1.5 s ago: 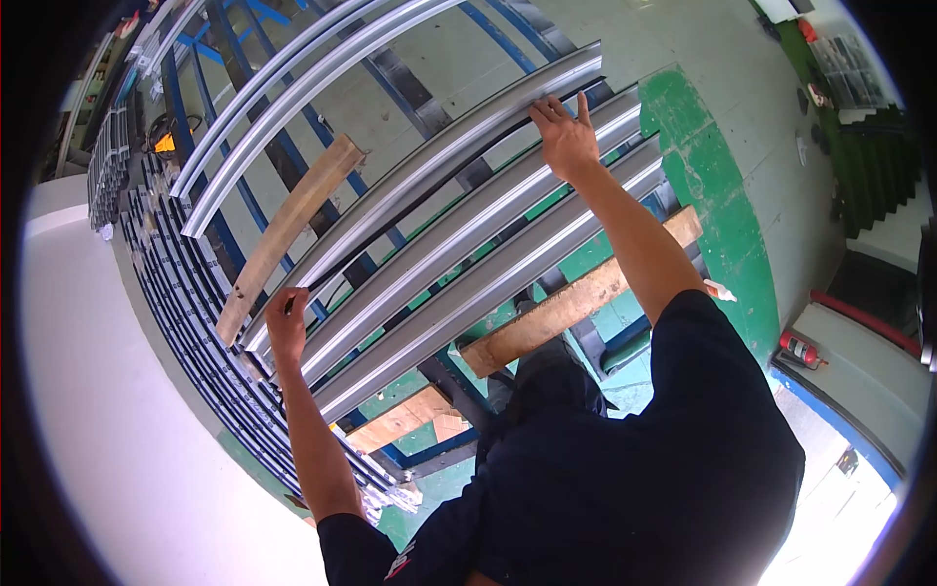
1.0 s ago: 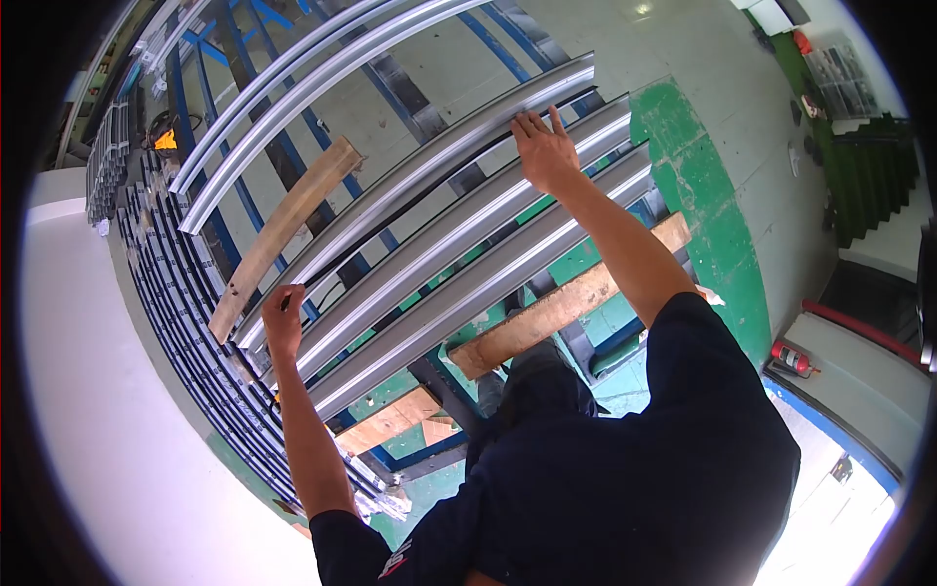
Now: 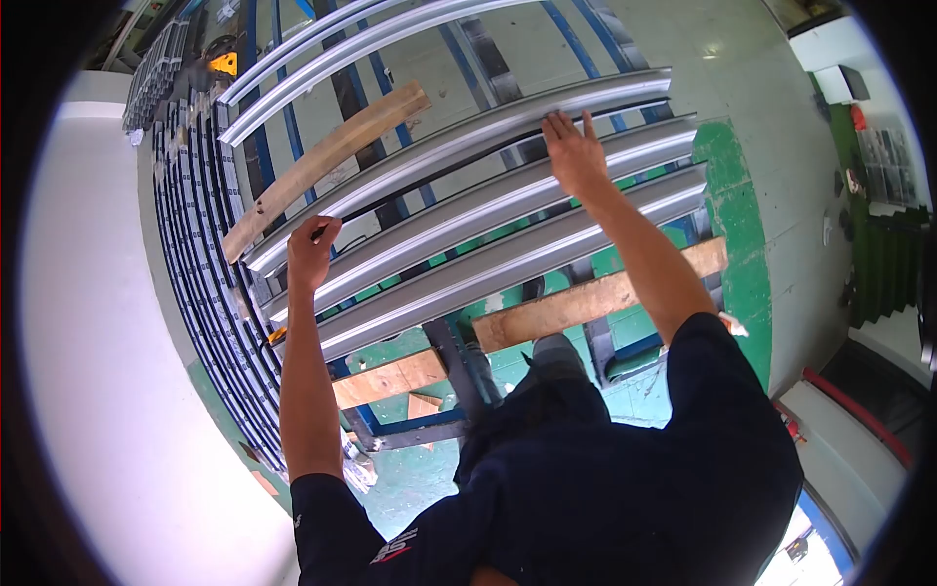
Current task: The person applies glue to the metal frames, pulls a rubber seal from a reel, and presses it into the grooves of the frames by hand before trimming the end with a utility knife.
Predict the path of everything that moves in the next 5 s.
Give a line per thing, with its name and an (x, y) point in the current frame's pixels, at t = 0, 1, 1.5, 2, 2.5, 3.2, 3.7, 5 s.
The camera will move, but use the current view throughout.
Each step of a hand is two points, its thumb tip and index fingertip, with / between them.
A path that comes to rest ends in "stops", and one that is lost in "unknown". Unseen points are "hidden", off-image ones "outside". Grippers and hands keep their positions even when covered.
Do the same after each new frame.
black rubber seal strip: (451, 170) (379, 208) (365, 208) (364, 210) (359, 215) (338, 225) stops
left hand: (337, 221)/(334, 224) (274, 285)/(272, 279) (262, 277)/(259, 274) (251, 291)/(247, 288) (249, 290)/(249, 293) (247, 289)/(244, 288) stops
right hand: (558, 148)/(548, 119) (513, 169)/(500, 133) (497, 179)/(489, 142) (480, 183)/(474, 145) (457, 197)/(449, 156) (419, 210)/(413, 177) (435, 204)/(427, 170) (394, 229)/(384, 198)

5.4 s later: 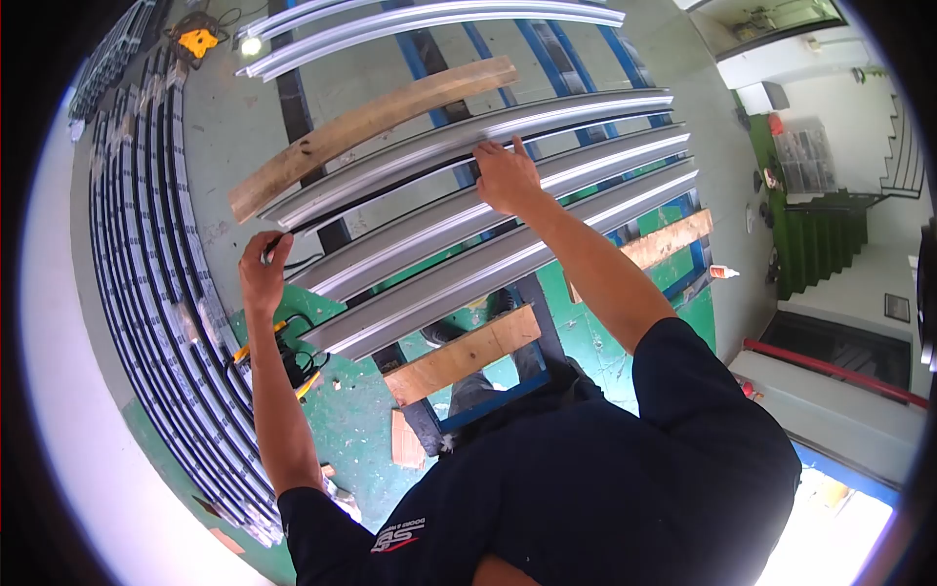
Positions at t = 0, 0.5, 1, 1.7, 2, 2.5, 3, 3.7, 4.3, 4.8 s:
black rubber seal strip: (451, 164) (486, 150) (491, 149) (474, 152) (445, 162) (424, 170) (424, 171) (422, 172) (442, 164) (452, 161)
left hand: (287, 239)/(280, 238) (285, 240)/(279, 239) (283, 237)/(275, 241) (288, 238)/(280, 236) (290, 241)/(282, 240) (286, 238)/(283, 235) (287, 239)/(284, 235) (288, 239)/(285, 235) (328, 212)/(280, 235) (321, 206)/(289, 232)
right hand: (487, 180)/(479, 151) (642, 112)/(651, 122) (653, 107)/(650, 114) (541, 127)/(542, 139) (477, 147)/(475, 155) (447, 158)/(444, 167) (425, 166)/(421, 173) (377, 179)/(380, 194) (388, 204)/(388, 185) (462, 170)/(463, 150)

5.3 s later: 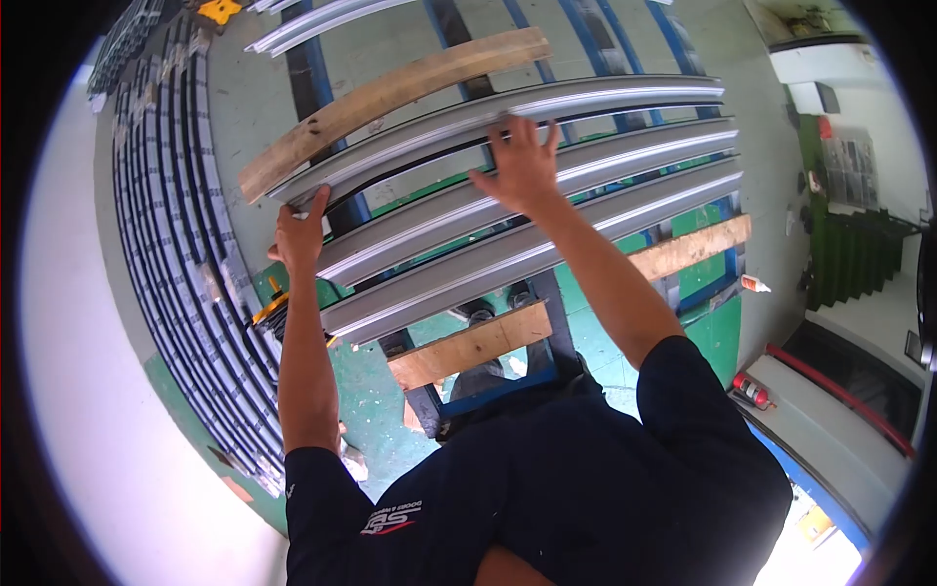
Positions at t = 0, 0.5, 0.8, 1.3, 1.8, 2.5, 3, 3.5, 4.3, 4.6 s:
black rubber seal strip: (480, 142) (451, 149) (438, 154) (434, 157) (429, 162) (423, 164) (440, 157) (455, 152) (497, 138) (548, 131)
left hand: (326, 189)/(299, 210) (305, 223)/(278, 207) (303, 224)/(279, 208) (301, 228)/(279, 211) (299, 228)/(293, 221) (303, 229)/(295, 220) (307, 223)/(301, 213) (315, 219)/(309, 222) stops
right hand: (477, 172)/(494, 130) (401, 182)/(393, 172) (385, 188)/(375, 184) (367, 193)/(366, 190) (339, 209)/(335, 205) (330, 218)/(309, 214) (325, 237)/(322, 226) (448, 173)/(441, 161) (551, 132)/(553, 117) (496, 205)/(508, 195)

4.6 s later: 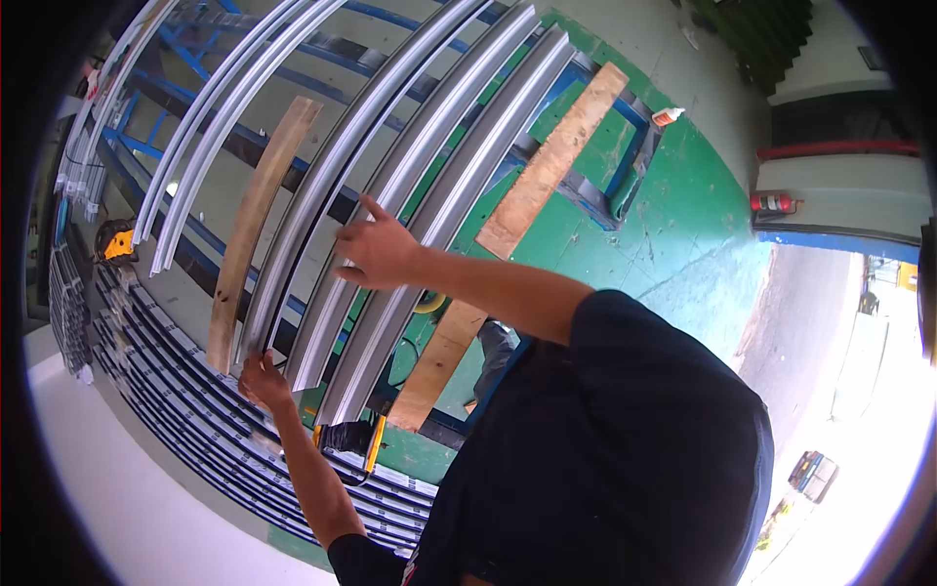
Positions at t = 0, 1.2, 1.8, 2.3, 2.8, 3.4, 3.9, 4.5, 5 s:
black rubber seal strip: (348, 168) (336, 203) (361, 176) (364, 181) (366, 178) (345, 161) stops
black rubber seal strip: hidden hidden hidden hidden hidden (242, 383) (309, 476) (464, 499) (536, 477)
green-handled cutting tool: (627, 195) (552, 290) (256, 397) (252, 385) (252, 380) (248, 387) (309, 458) (445, 467) (579, 319)
left hand: (267, 351)/(262, 356) (265, 364)/(259, 363) (262, 369)/(266, 364) (258, 371)/(261, 364) (259, 368)/(263, 365) (243, 384)/(246, 378) (322, 476)/(304, 466) (465, 509)/(470, 507) (504, 535)/(505, 530)
right hand: (340, 261)/(347, 245) (558, 279)/(555, 267) (272, 387)/(250, 376) (269, 379)/(250, 367) (268, 377)/(251, 365) (265, 392)/(249, 376) (311, 477)/(317, 468) (466, 496)/(471, 490) (577, 343)/(576, 344)

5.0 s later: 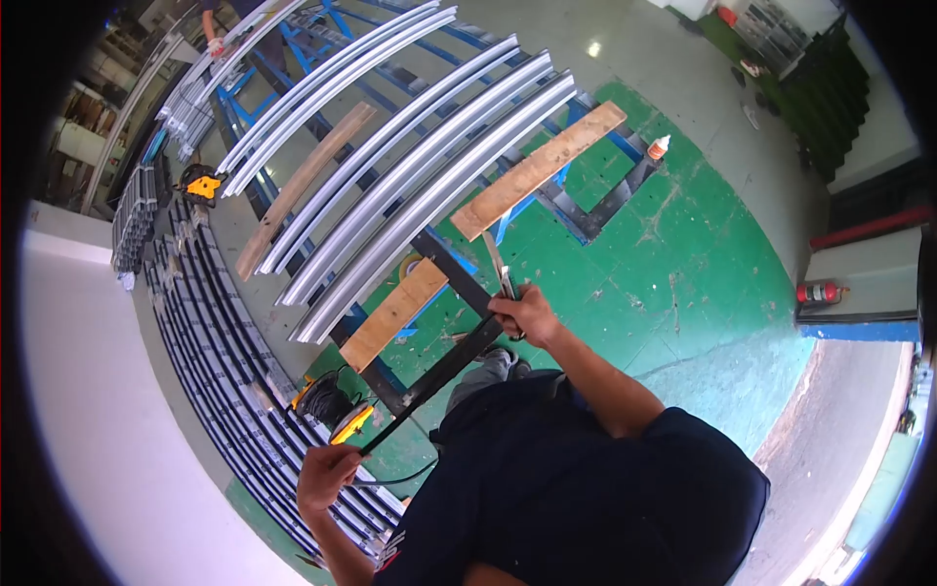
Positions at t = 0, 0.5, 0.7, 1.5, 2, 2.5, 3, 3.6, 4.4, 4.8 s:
black rubber seal strip: (410, 410) (394, 335) (396, 285) (453, 220) (483, 199) (454, 108) (438, 107) (439, 117) (434, 123) (432, 129)
green-handled cutting tool: (505, 284) (631, 198) (629, 189) (615, 203) stops
left hand: (357, 454)/(363, 454) (353, 353)/(359, 353) (342, 311)/(350, 316) (411, 299)/(415, 297) (378, 387)/(380, 401) (269, 220)/(271, 242) (278, 210)/(277, 227) (305, 223)/(305, 232) (306, 223)/(306, 233) (312, 225)/(312, 236)
right hand: (492, 299)/(496, 305) (625, 192)/(633, 206) (620, 186)/(632, 199) (479, 148)/(465, 157) (549, 69)/(547, 75) (548, 61)/(549, 64) (539, 64)/(540, 65) (543, 60)/(545, 61) (544, 63)/(545, 65) (540, 69)/(540, 74)

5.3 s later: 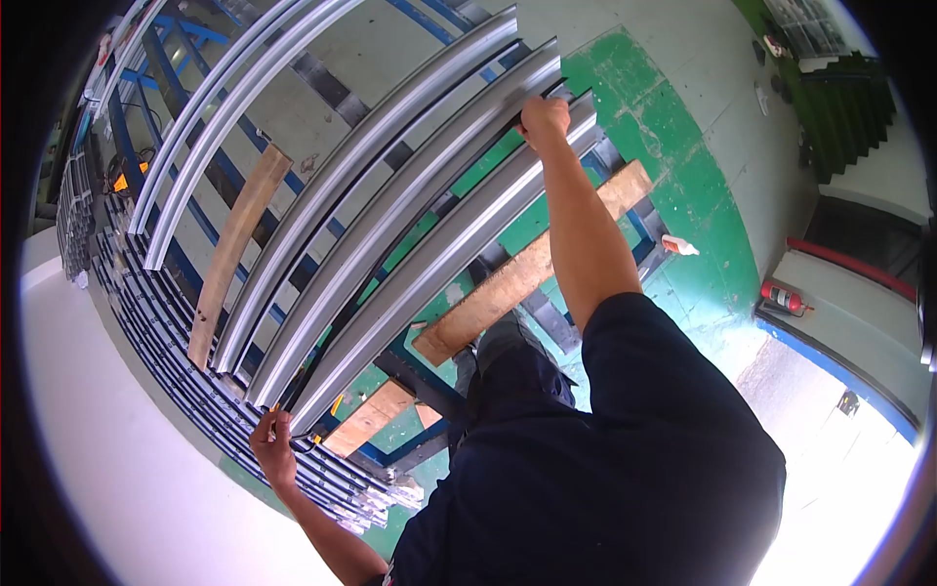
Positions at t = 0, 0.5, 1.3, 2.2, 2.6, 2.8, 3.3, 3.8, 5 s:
black rubber seal strip: (384, 256) (383, 262) (378, 261) (368, 274) (366, 276) (368, 278) (360, 284) (359, 289) (342, 357)
left hand: (282, 414)/(287, 418) (288, 412)/(292, 414) (274, 402)/(281, 402) (277, 402)/(283, 401) (278, 398)/(286, 398) (283, 396)/(289, 396) (281, 400)/(287, 399) (282, 396)/(285, 394) (324, 461)/(320, 465)
right hand: (533, 103)/(531, 111) (520, 112)/(517, 121) (525, 146)/(506, 121) (492, 157)/(491, 152) (476, 169)/(474, 167) (471, 174)/(470, 172) (448, 199)/(448, 197) (438, 211)/(439, 209) (415, 242)/(399, 241)

